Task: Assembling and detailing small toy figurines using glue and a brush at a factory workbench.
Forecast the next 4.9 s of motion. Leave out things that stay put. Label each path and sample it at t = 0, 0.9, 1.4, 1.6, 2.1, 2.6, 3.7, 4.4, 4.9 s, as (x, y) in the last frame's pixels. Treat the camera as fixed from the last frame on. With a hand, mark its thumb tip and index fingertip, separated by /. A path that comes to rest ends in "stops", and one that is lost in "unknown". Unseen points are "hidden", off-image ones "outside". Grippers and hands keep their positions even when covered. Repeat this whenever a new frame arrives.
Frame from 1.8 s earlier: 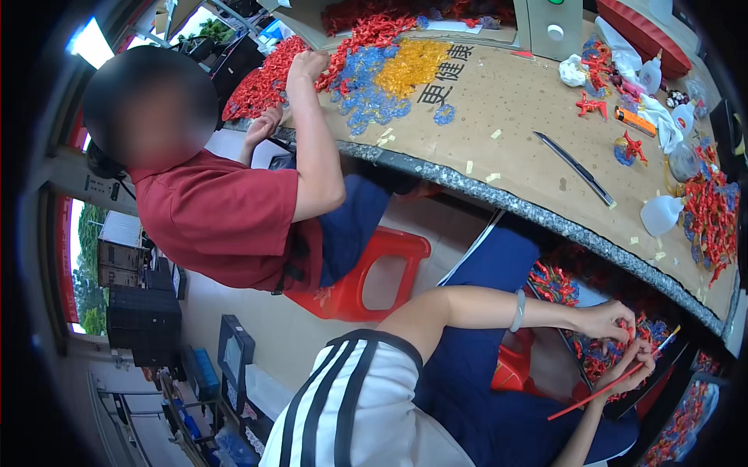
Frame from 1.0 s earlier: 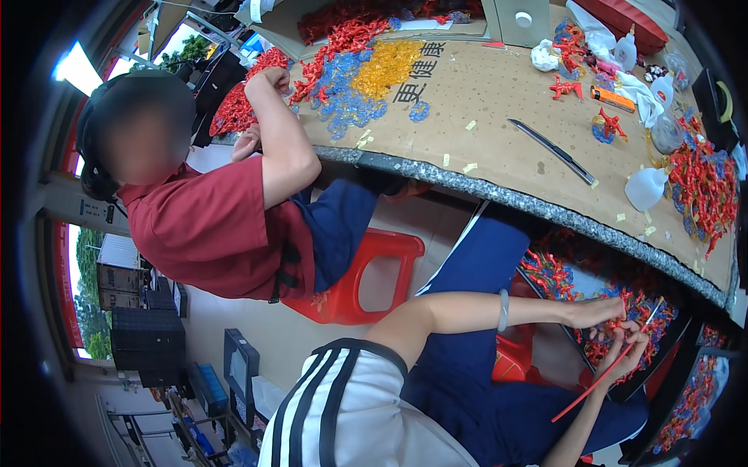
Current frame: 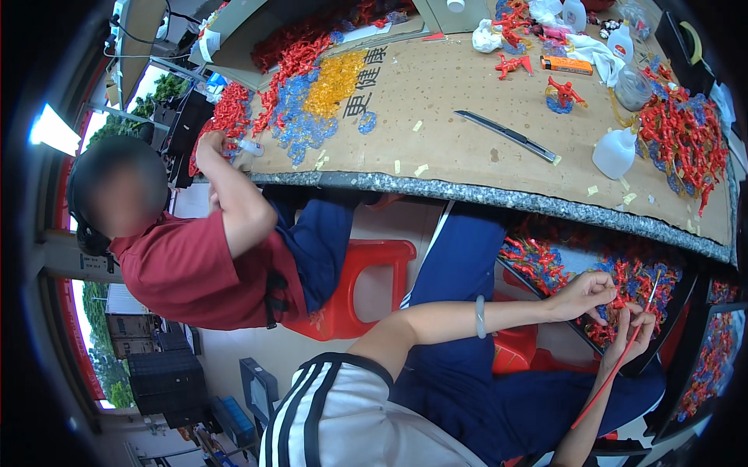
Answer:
red-handled paintbrush: (623, 356) (623, 351) (622, 353) (623, 355) (628, 351) (657, 355) (655, 375) (637, 353) (631, 357)
red toy figurine with blue base: (621, 302) (619, 299) (612, 292) (614, 299) (615, 297) (609, 294) (610, 296) (606, 307) (605, 309)
left hand: (615, 292)/(610, 300) (613, 295)/(613, 299) (605, 289)/(606, 292) (606, 294)/(610, 297) (605, 292)/(611, 293) (605, 289)/(610, 288) (602, 299)/(606, 289) (599, 316)/(603, 288) (598, 319)/(606, 292)
right hand: (626, 311)/(633, 323) (630, 308)/(633, 319) (625, 300)/(630, 307) (628, 305)/(634, 315) (633, 305)/(636, 308) (633, 326)/(626, 316) (624, 325)/(626, 323) (620, 303)/(629, 320) (617, 305)/(629, 319)

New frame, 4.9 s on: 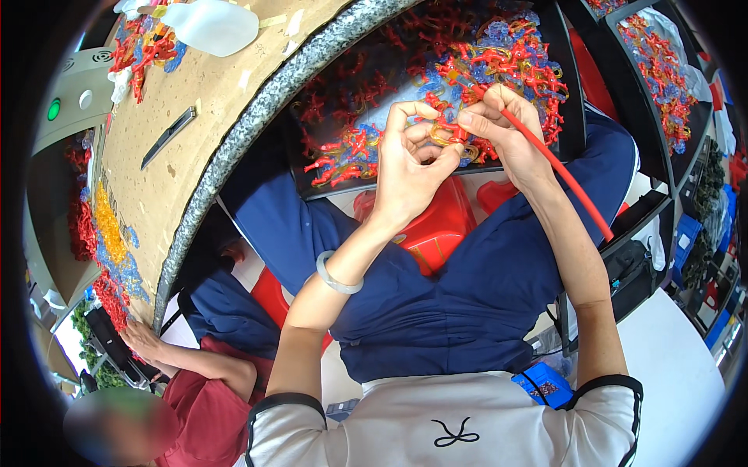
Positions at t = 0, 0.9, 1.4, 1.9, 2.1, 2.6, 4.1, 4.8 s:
red-handled paintbrush: (545, 149) (555, 148) (564, 102) (601, 80) (618, 91) (596, 67) (550, 102) (484, 140)
red toy figurine with blue base: (453, 132) (460, 123) (451, 128) (406, 129) (165, 201) hidden hidden hidden
red toy figurine with blue base: hidden hidden hidden hidden hidden hidden (414, 104) (401, 133)
left hand: (458, 148)/(434, 115) (451, 136)/(437, 110) (443, 132)/(434, 110) (412, 161)/(377, 112) (167, 221)/(152, 198) unknown
right hand: (462, 114)/(498, 114) (488, 97)/(517, 110) (570, 101)/(513, 89) (585, 70)/(566, 75) (611, 76)/(588, 83) (579, 51)/(558, 66) (515, 79)/(500, 68) (424, 131)/(419, 123)

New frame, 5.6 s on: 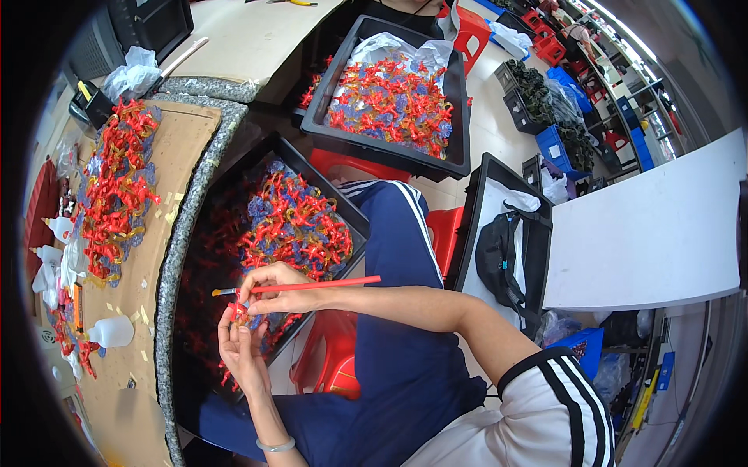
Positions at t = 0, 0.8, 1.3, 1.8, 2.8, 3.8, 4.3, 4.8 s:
red-handled paintbrush: (298, 286) (300, 273) (290, 249) (296, 249) (307, 277) (317, 276) (307, 280) (301, 274)
red toy figurine with blue base: (242, 313) (256, 308) (251, 304) (255, 305) (258, 310) (271, 320) (269, 319) (268, 314)
left hand: (241, 323)/(232, 306) (251, 316)/(244, 300) (251, 315)/(241, 302) (255, 316)/(242, 306) (251, 318)/(246, 304) (278, 327)/(254, 313) (279, 327)/(253, 314) (246, 322)/(255, 297)
right hand: (251, 312)/(247, 304) (256, 290)/(257, 284) (264, 287)/(259, 289) (261, 294)/(258, 292) (256, 283)/(252, 282) (265, 304)/(277, 285) (263, 305)/(276, 286) (261, 298)/(275, 280)

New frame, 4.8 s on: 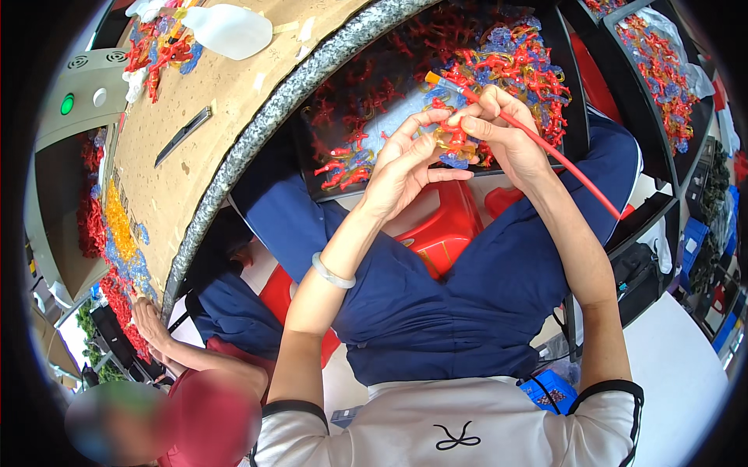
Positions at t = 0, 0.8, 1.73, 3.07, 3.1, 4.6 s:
red-handled paintbrush: (531, 134) (529, 130) (558, 106) (521, 137) (521, 134) (587, 118)
red toy figurine with blue base: (456, 140) (427, 157) hidden hidden hidden hidden
left hand: (430, 130)/(448, 114) (425, 170)/(428, 120) (119, 246)/(103, 237) (443, 122)/(443, 97) (446, 124)/(446, 96) (459, 117)/(452, 93)
right hand: (465, 119)/(494, 116) (465, 106)/(472, 105) (505, 74)/(506, 74) (464, 104)/(465, 89) (465, 103)/(467, 88) (512, 111)/(497, 107)

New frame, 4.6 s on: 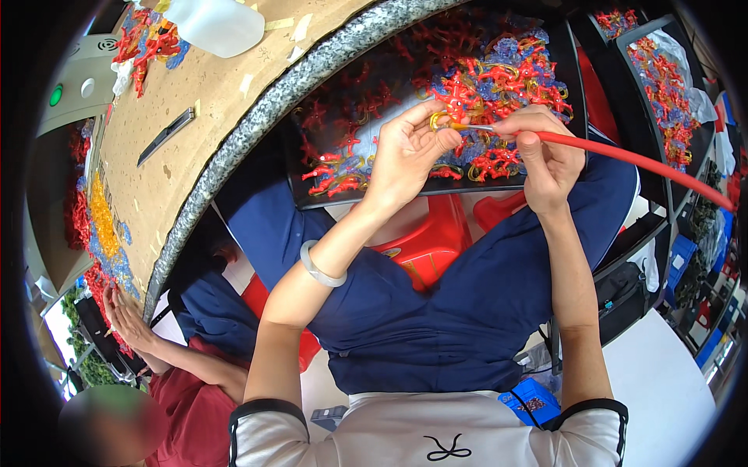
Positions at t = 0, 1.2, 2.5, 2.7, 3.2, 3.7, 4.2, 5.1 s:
red-handled paintbrush: (596, 147) (588, 146) (617, 150) (630, 153) hidden hidden (648, 323) (577, 407)
red toy figurine with blue base: (453, 118) (453, 128) (470, 131) (463, 131) (444, 149) (416, 129) (445, 154) (425, 148)
left hand: (460, 132)/(454, 105) (458, 145)/(455, 97) (445, 151)/(465, 100) (452, 145)/(460, 88) (425, 131)/(456, 106) (414, 168)/(429, 89) (461, 220)/(437, 121) (449, 199)/(405, 118)
right hand: (519, 133)/(502, 125) (557, 123)/(529, 98) (534, 131)/(516, 140) (564, 136)/(538, 139) unknown

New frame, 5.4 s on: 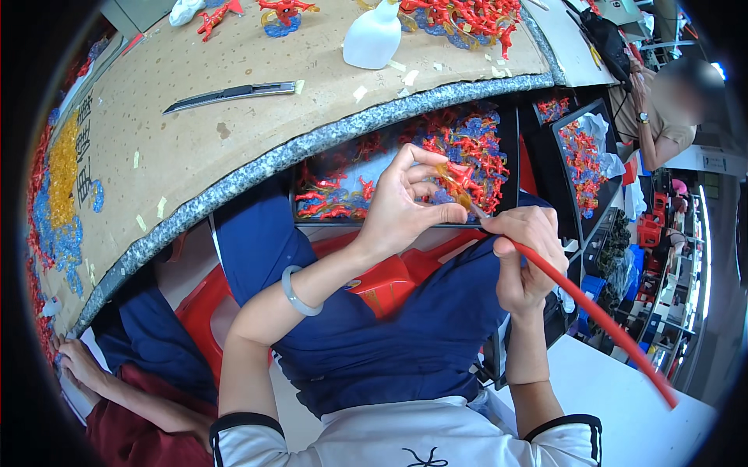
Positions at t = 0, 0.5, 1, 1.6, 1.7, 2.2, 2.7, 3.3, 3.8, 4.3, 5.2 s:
red-handled paintbrush: (580, 297) (595, 268) (535, 255) (520, 248) (515, 249) (510, 262) (510, 266) (511, 261) (511, 254) (515, 256) (519, 263)
red toy figurine with blue base: (458, 183) (464, 185) (464, 183) (465, 201) (459, 201) (456, 196) (456, 203) (459, 199) (460, 196) (465, 196) (469, 193)
left hand: (468, 214)/(442, 162) (442, 182)/(452, 165) (430, 169)/(459, 173) (449, 183)/(462, 194) (454, 191)/(457, 193) (446, 180)/(457, 180) (443, 176)/(455, 189) (443, 187)/(453, 186) (446, 197)/(452, 148) (452, 198)/(455, 149) (466, 213)/(472, 176)
right hand: (484, 235)/(489, 223) (546, 235)/(531, 218) (508, 199)/(514, 184) (473, 198)/(485, 189) (467, 201)/(483, 196) (474, 204)/(500, 210) (476, 208)/(503, 221) (474, 207)/(504, 219) (477, 200)/(506, 213) (483, 201)/(510, 214) (500, 202)/(513, 207)

